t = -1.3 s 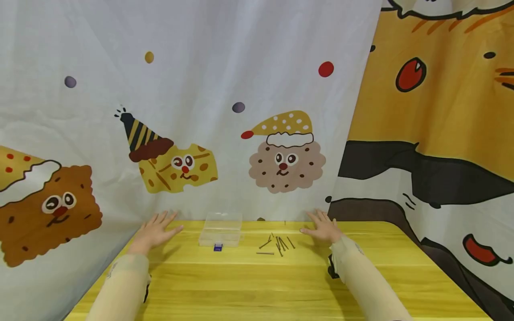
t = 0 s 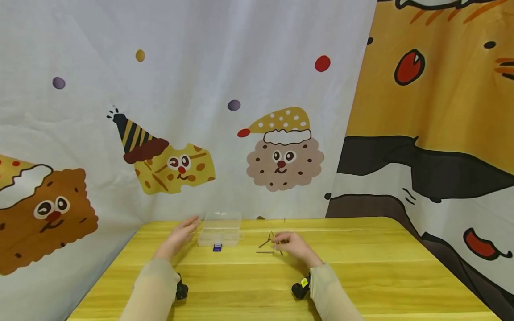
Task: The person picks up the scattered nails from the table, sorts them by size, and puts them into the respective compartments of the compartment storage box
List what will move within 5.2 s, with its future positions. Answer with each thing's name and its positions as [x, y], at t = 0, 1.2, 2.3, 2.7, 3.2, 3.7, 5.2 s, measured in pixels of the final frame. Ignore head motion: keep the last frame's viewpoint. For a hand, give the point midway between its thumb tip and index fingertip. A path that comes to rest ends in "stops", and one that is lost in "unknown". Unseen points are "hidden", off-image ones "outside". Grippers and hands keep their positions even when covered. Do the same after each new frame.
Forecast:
long metal nail: [264, 252] [264, 253] [267, 245] [262, 227] [258, 220] [250, 218] [231, 230]
left hand: [199, 221] [204, 233] stops
right hand: [274, 244] [273, 254] [275, 246] [271, 227] [267, 219] [259, 217] [238, 229]

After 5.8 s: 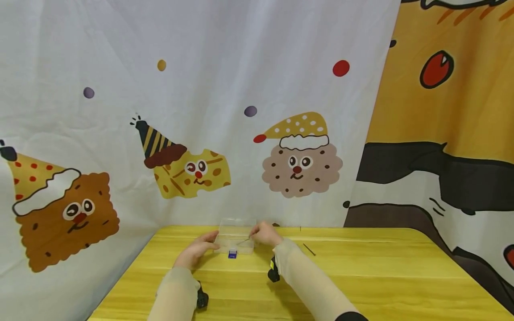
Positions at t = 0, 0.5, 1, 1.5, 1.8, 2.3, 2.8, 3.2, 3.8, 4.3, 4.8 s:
thin metal nail: [309, 250] [309, 250] [309, 250] [309, 250] [309, 250] [309, 248] [307, 249] [307, 250] [308, 248] [299, 230] [285, 229]
right hand: [251, 239] [262, 232] [291, 233] [307, 243] [315, 249] [315, 255] [315, 256] [315, 255] [317, 248] [307, 231] [292, 229]

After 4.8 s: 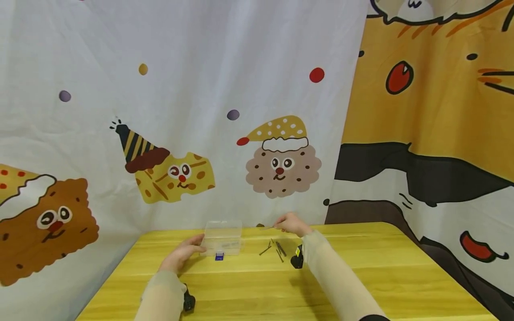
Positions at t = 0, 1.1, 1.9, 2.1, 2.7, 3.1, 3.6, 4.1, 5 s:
thin metal nail: [269, 228] [247, 227] [235, 233] [235, 235] [231, 240] stops
right hand: [276, 228] [254, 226] [244, 231] [241, 233] [237, 239] [240, 235] [262, 228] [281, 236] [284, 253]

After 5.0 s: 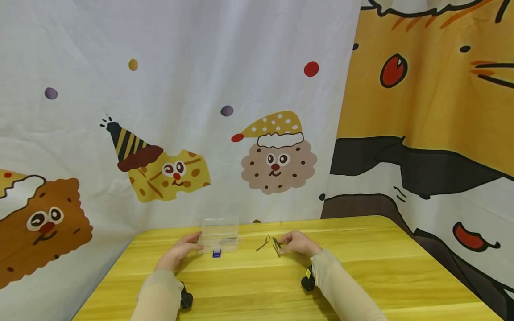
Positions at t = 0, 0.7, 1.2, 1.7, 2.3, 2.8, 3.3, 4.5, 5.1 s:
gray metal nail: [278, 243] [279, 243] [277, 241] [277, 243] [280, 235] [277, 219] [269, 217] [237, 229] [231, 236]
right hand: [280, 249] [284, 249] [285, 248] [286, 246] [289, 236] [288, 220] [278, 218] [245, 228] [241, 235]

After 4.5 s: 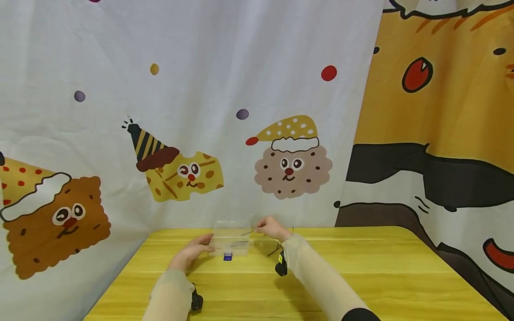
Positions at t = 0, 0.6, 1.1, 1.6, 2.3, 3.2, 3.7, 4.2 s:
gray metal nail: [248, 233] [243, 239] [241, 243] stops
right hand: [256, 232] [252, 239] [247, 241] [252, 236] [285, 233] [287, 246] [295, 245] [300, 247]

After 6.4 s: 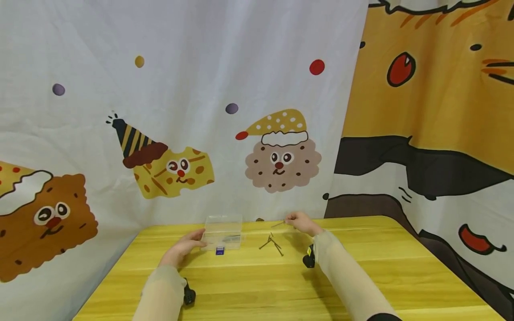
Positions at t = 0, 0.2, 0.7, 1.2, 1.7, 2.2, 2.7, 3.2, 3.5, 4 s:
dark metal nail: [279, 224] [277, 222] [272, 217] [263, 216] [248, 222] [238, 230] [236, 233] [232, 236] stops
right hand: [287, 223] [286, 222] [281, 217] [268, 215] [255, 218] [245, 225] [241, 231] [239, 234] [241, 232] [263, 225]

